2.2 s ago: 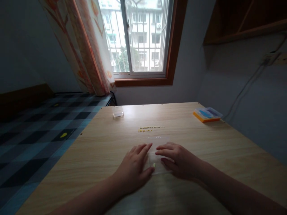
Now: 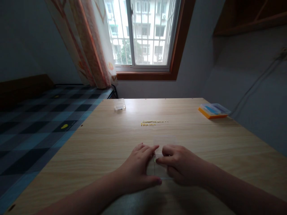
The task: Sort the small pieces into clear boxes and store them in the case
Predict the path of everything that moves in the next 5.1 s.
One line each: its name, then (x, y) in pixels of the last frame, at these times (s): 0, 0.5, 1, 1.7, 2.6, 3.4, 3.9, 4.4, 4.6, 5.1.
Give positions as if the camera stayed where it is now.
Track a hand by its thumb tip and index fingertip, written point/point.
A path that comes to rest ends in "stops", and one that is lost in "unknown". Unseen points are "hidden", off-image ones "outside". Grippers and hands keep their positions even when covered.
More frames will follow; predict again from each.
small pale yellow piece: hidden hidden hidden hidden hidden (141, 118) (149, 134) (165, 162) (162, 162) (157, 158)
left hand: (160, 185)/(160, 147) (161, 183)/(160, 147) (160, 183)/(160, 147) (158, 181)/(159, 147) (160, 183)/(158, 147) (160, 181)/(158, 147) (160, 177)/(160, 146) stops
right hand: (170, 168)/(162, 168) (169, 167)/(161, 167) (169, 165)/(163, 167) (165, 123)/(158, 123) (142, 121)/(143, 118) (139, 117)/(141, 115) (170, 164)/(167, 165) (168, 163)/(167, 166) (169, 166)/(171, 172) (163, 162)/(168, 168)

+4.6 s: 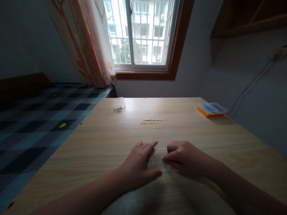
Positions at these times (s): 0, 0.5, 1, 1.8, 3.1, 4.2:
small pale yellow piece: (162, 159) (156, 154) stops
small pale yellow piece: hidden hidden hidden hidden (143, 118) (163, 159)
right hand: (168, 162)/(170, 168) (163, 159)/(167, 164) (162, 158)/(166, 163) (162, 157)/(165, 163) (142, 117)/(144, 115) (166, 159)/(170, 165)

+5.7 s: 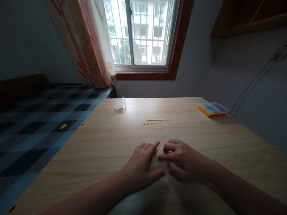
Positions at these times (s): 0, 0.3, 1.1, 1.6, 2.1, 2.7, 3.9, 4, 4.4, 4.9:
right hand: (170, 165)/(160, 165) (170, 166)/(162, 168) (170, 161)/(164, 163) (169, 160)/(163, 162) (164, 155)/(166, 162) (161, 156)/(164, 161) (162, 157)/(164, 161) (162, 158)/(164, 161) (169, 146)/(166, 147) (152, 116)/(152, 117)

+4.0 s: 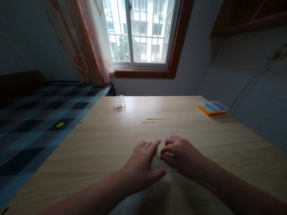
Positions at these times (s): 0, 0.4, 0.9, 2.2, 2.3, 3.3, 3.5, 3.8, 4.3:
small pale yellow piece: hidden hidden (147, 119) (144, 112) (147, 113) (164, 162) (164, 160) (162, 154) (161, 152)
right hand: (162, 156)/(164, 160) (170, 144)/(166, 146) (152, 115)/(151, 115) (145, 112)/(145, 113) (148, 114)/(148, 115) (169, 162)/(168, 166) (168, 159)/(170, 164) (165, 153)/(166, 157) (167, 155)/(166, 159)

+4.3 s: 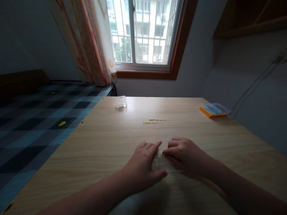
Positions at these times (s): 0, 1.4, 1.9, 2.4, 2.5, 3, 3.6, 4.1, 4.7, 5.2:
small pale yellow piece: hidden hidden hidden hidden hidden (150, 120) (148, 119) (169, 153) (168, 159) (162, 154)
right hand: (168, 156)/(167, 160) (167, 159)/(172, 165) (167, 159)/(172, 165) (178, 137)/(174, 137) (181, 129)/(177, 127) (154, 116)/(153, 116) (146, 118)/(149, 117) (172, 153)/(170, 154) (176, 160)/(175, 166) (170, 157)/(169, 162)

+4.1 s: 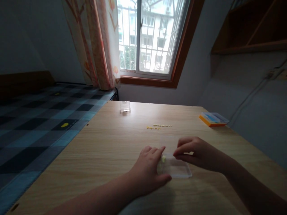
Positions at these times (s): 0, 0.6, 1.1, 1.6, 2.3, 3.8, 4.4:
small pale yellow piece: (174, 156) (172, 163) (166, 159) stops
right hand: (177, 157)/(175, 158) (179, 164)/(179, 170) (174, 162)/(172, 167) (174, 163)/(174, 168) (172, 162)/(172, 167) (155, 124)/(155, 123) (152, 125)/(155, 123)

